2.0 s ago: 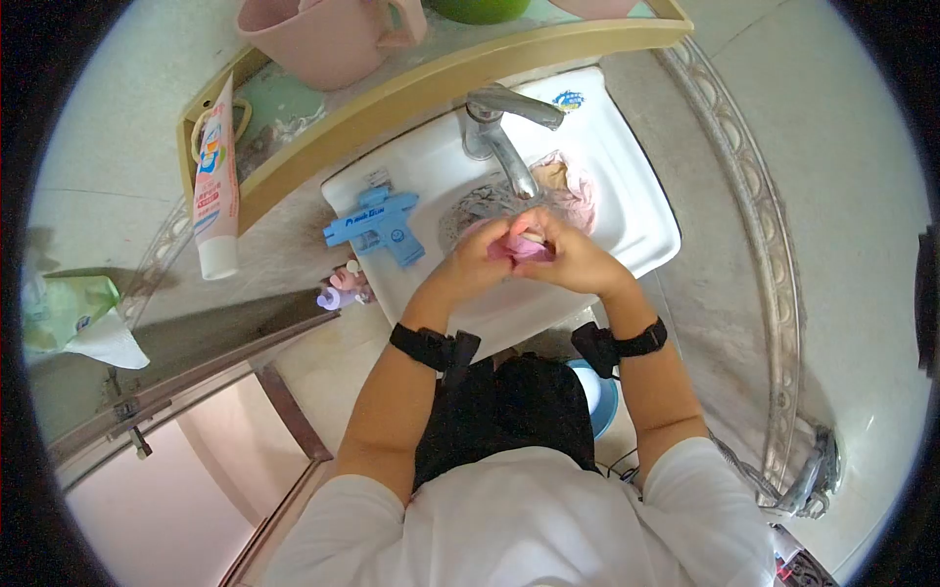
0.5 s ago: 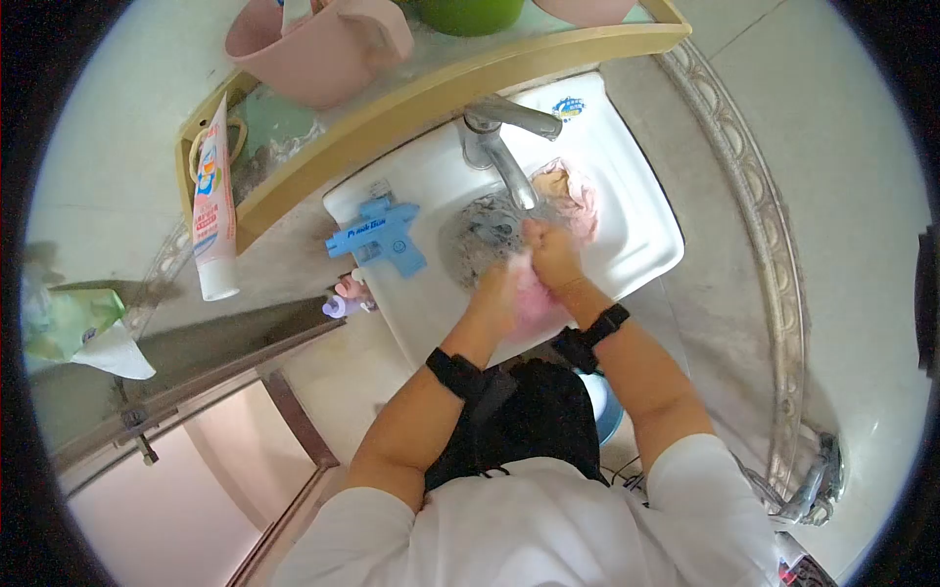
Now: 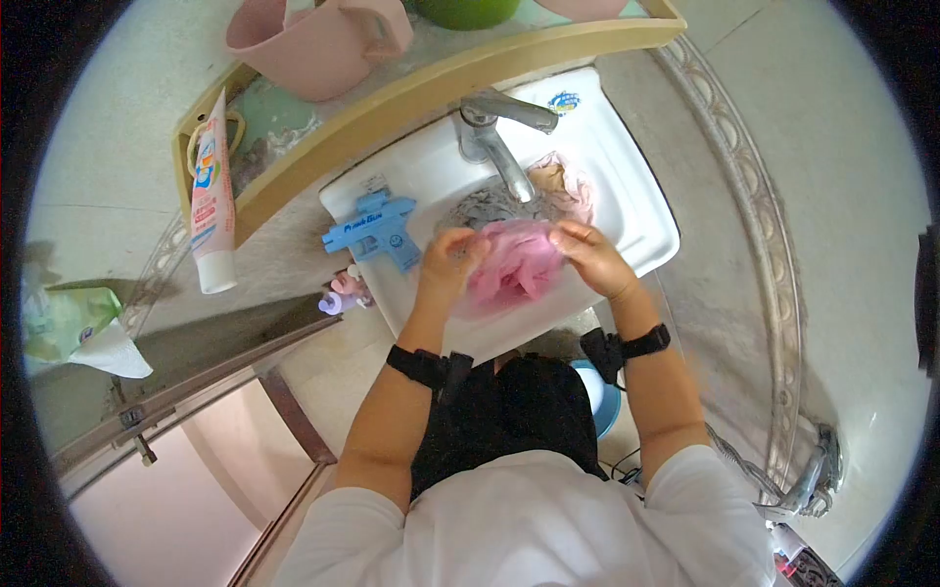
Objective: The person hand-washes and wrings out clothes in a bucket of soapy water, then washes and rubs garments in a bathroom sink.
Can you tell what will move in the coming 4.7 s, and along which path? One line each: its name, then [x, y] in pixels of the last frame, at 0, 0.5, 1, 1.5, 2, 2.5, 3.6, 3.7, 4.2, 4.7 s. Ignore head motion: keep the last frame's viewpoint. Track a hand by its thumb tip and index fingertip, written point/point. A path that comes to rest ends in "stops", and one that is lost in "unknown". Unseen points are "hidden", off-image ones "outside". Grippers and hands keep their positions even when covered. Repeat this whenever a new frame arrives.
bright pink garment with cream lining: [514, 261] [506, 258] [506, 280] [506, 283] [467, 276] [514, 246] [516, 271] [526, 271] [501, 272] [520, 270]
left hand: [483, 240]/[466, 222] [468, 244]/[475, 240] [502, 246]/[513, 245] [492, 250]/[506, 247] [439, 230]/[469, 232] [454, 235]/[469, 242] [514, 240]/[521, 234] [517, 240]/[521, 233] [498, 221]/[516, 218] [504, 233]/[515, 229]
right hand: [554, 233]/[541, 231] [543, 249]/[535, 249] [517, 269]/[519, 267] [512, 272]/[510, 273] [535, 250]/[539, 220] [532, 254]/[513, 232] [524, 211]/[527, 226] [534, 213]/[537, 232] [478, 288]/[478, 272] [526, 227]/[513, 228]

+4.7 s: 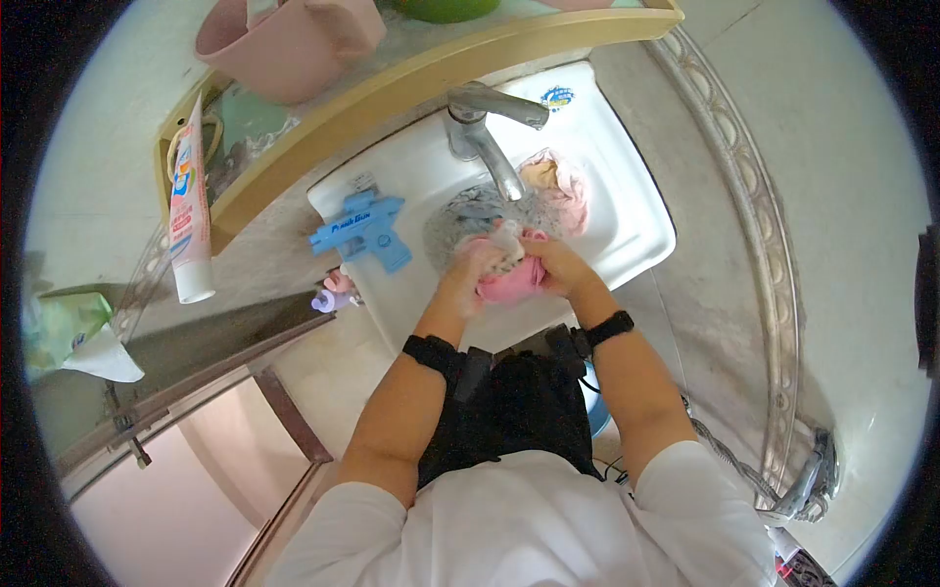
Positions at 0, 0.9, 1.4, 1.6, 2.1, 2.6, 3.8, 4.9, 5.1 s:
bright pink garment with cream lining: [510, 270] [470, 262] [494, 276] [469, 271] [485, 280] [506, 280] [521, 281] [489, 255] [470, 276]
left hand: [493, 232]/[505, 228] [466, 238]/[476, 227] [487, 234]/[501, 238] [479, 240]/[490, 240] [464, 240]/[465, 240] [496, 242]/[490, 231] [526, 254]/[524, 245] [487, 237]/[494, 240] [471, 214]/[505, 220]
right hand: [516, 226]/[502, 227] [461, 278]/[456, 264] [502, 230]/[499, 233] [454, 272]/[460, 250] [588, 203]/[575, 215] [572, 211]/[570, 217] [531, 221]/[530, 231] [502, 236]/[495, 234] [461, 265]/[477, 247]

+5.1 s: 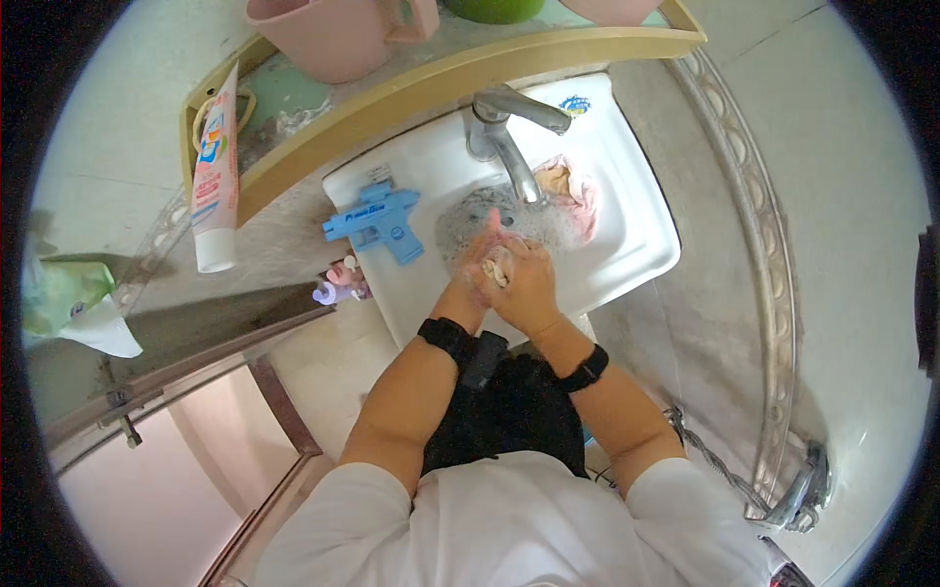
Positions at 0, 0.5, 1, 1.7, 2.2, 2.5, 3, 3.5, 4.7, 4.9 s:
bright pink garment with cream lining: [498, 267] [502, 259] [500, 278] [467, 233] [447, 252] [459, 225] stops
gray patterned garment: [479, 214] [479, 214] [479, 214] [479, 214] [502, 214] [529, 221] [535, 244] [500, 223] [541, 244] [559, 246]
pale pink garment with tan patch: [567, 194] [567, 194] [567, 194] [567, 194] [532, 207] [508, 218] [515, 224] hidden [516, 231] [512, 230]
left hand: [488, 212]/[520, 221] [519, 246]/[510, 245] [521, 283]/[513, 271] [483, 270]/[476, 265] [516, 261]/[508, 236] [497, 193]/[520, 198] [523, 222]/[528, 218] [482, 210]/[502, 208] [496, 238]/[487, 223] [489, 249]/[476, 220]
right hand: [476, 262]/[492, 245] [523, 222]/[512, 221] [483, 282]/[472, 258] [536, 248]/[541, 241] [533, 233]/[540, 203] [525, 260]/[525, 230] [529, 228]/[539, 212] [481, 250]/[486, 238] [593, 228]/[593, 214] [587, 244]/[586, 241]

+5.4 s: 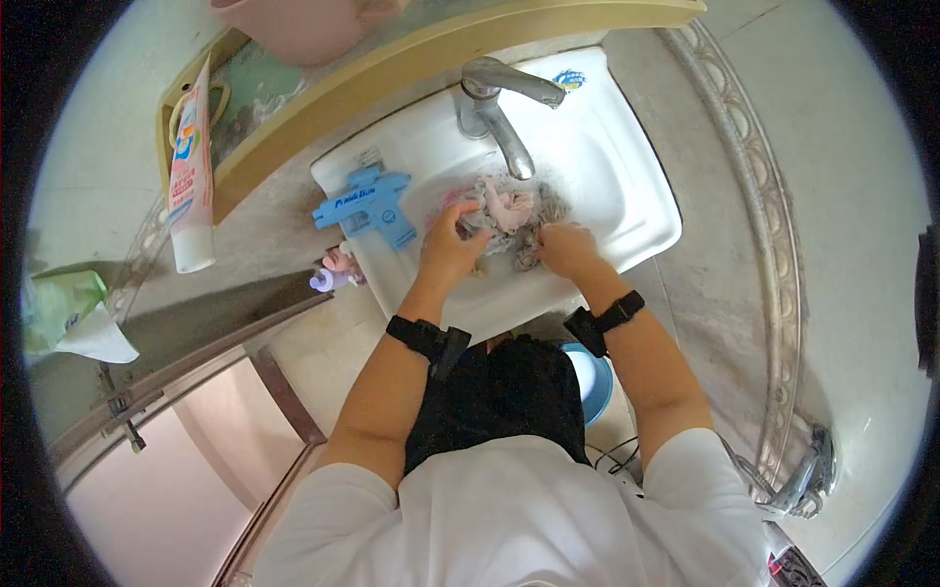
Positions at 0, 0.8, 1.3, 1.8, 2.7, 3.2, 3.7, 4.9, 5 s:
bright pink garment with cream lining: [448, 205] [448, 205] [448, 205] [448, 205] [474, 209] [502, 208] [510, 241] [475, 223] [490, 221]
gray patterned garment: [538, 227] [514, 213] [535, 246] [589, 212] [554, 232] [554, 191] hidden hidden hidden
pale pink garment with tan patch: [507, 205] [517, 192] [531, 204] [518, 212] [529, 209] [532, 208] [524, 201] [487, 204] [503, 195]
left hand: [481, 231]/[471, 203] [530, 246]/[540, 214] [526, 193]/[526, 188] [520, 216]/[506, 210] [476, 218]/[470, 203] [478, 188]/[500, 197] [533, 224]/[530, 204] [467, 183]/[489, 185] [466, 191]/[490, 192]
right hand: [538, 249]/[548, 244] [529, 249]/[528, 230] [568, 279]/[573, 271] [637, 207]/[630, 202] [558, 218]/[558, 216] [523, 222]/[525, 210] [515, 190]/[517, 195] [473, 200]/[479, 196] [492, 194]/[498, 198]

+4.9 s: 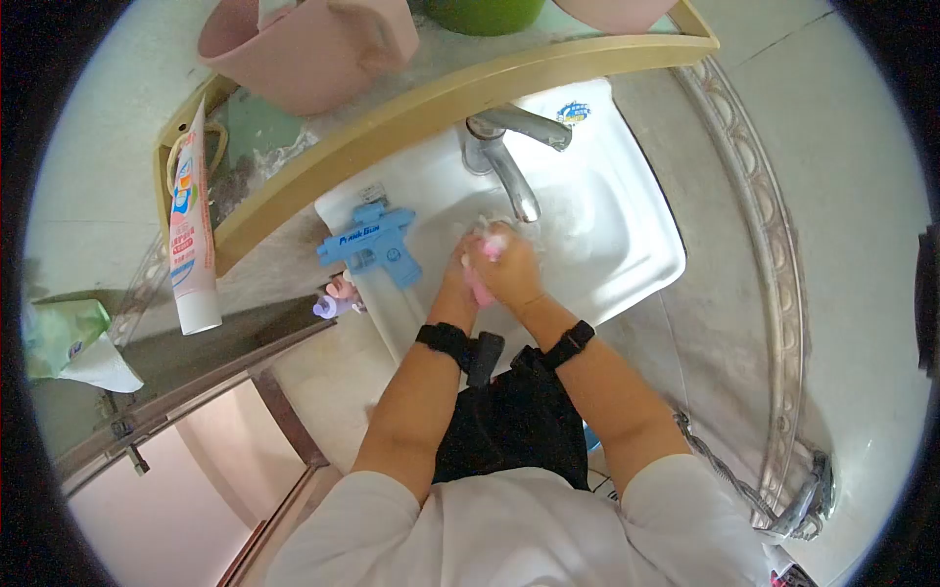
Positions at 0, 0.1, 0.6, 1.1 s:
bright pink garment with cream lining: [480, 271] [495, 266] [486, 245] [476, 263]
gray patterned garment: hidden hidden [516, 267] [507, 236]
pale pink garment with tan patch: [492, 245] [508, 234] hidden hidden
left hand: [472, 222]/[493, 223] [471, 229]/[494, 230] [483, 259]/[478, 218] [447, 210]/[486, 213]
right hand: [477, 241]/[484, 237] [496, 233]/[503, 236] [511, 250]/[516, 238] [473, 275]/[475, 258]

